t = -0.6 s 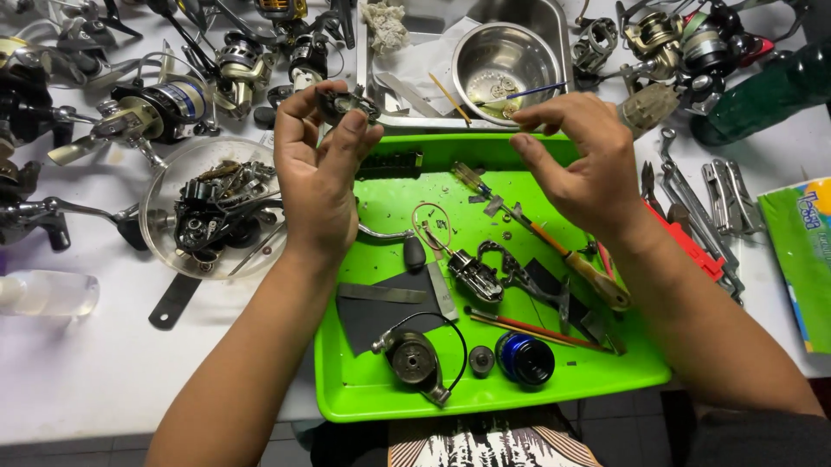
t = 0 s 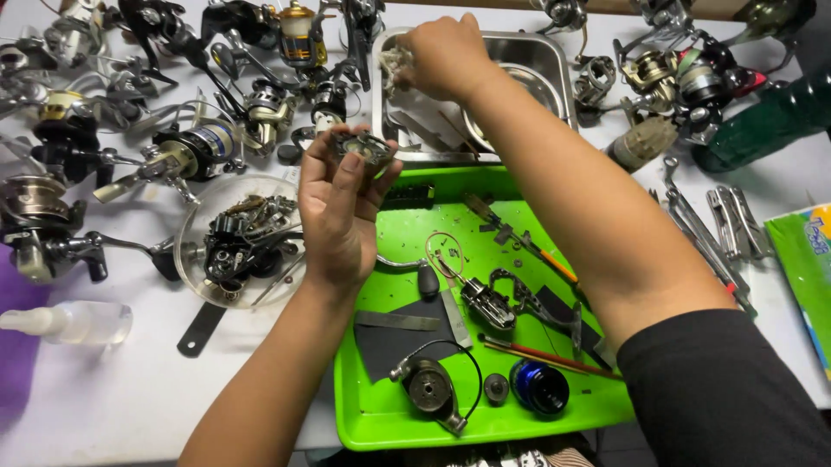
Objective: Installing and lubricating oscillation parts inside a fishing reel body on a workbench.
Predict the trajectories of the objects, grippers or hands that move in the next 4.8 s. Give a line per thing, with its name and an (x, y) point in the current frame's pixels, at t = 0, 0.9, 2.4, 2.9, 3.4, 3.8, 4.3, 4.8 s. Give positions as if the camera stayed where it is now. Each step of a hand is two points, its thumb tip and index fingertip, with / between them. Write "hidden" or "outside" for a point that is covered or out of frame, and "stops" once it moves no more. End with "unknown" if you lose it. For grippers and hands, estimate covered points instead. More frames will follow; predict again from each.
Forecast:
dark reel side cover with gear: (362, 149) (407, 177) (437, 196) (441, 200) (441, 186) (446, 182) (453, 188) (459, 191)
crumpled dirty white rag: (396, 67) (501, 167) (466, 218) (465, 222) (462, 218) (464, 217) (473, 222) (479, 219)
left hand: (355, 160)/(344, 131) (373, 168)/(416, 140) (415, 185)/(451, 166) (425, 192)/(448, 163) (425, 194)/(433, 152) (438, 201)/(426, 153) (461, 221)/(441, 171) (428, 194)/(436, 184)
right hand: (396, 78)/(407, 58) (518, 173)/(527, 163) (474, 209)/(463, 207) (472, 214)/(470, 213) (463, 210)/(460, 209) (466, 206)/(463, 208) (467, 207)/(473, 208) (488, 200)/(482, 200)

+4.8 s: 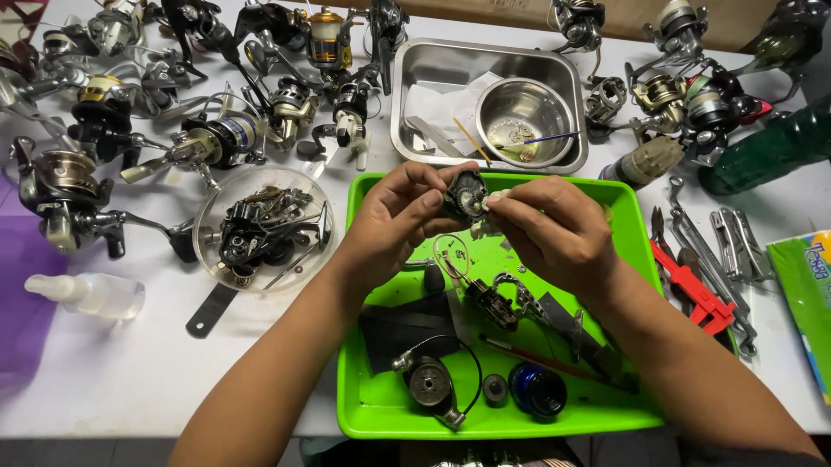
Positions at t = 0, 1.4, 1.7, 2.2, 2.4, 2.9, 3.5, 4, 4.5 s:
dark reel side cover with gear: (466, 195) (458, 186) (460, 183) (418, 151) (418, 153) (434, 168) (469, 222) (467, 227) (465, 215)
crumpled dirty white rag: (484, 217) (484, 216) (486, 216) (506, 155) (466, 81) (437, 81) hidden hidden hidden
left hand: (436, 195)/(444, 187) (448, 211)/(449, 147) (450, 212)/(447, 146) (410, 180)/(398, 122) (409, 184)/(397, 123) (421, 192)/(423, 132) (448, 220)/(458, 159) (450, 208)/(456, 169) (381, 164)/(375, 122)
right hand: (493, 204)/(488, 204) (485, 210)/(480, 213) (489, 205)/(483, 207) (513, 127)/(514, 115) (468, 56)/(462, 48) (469, 125)/(513, 145) (489, 198)/(483, 175) (484, 216)/(475, 204) (479, 206)/(474, 197)

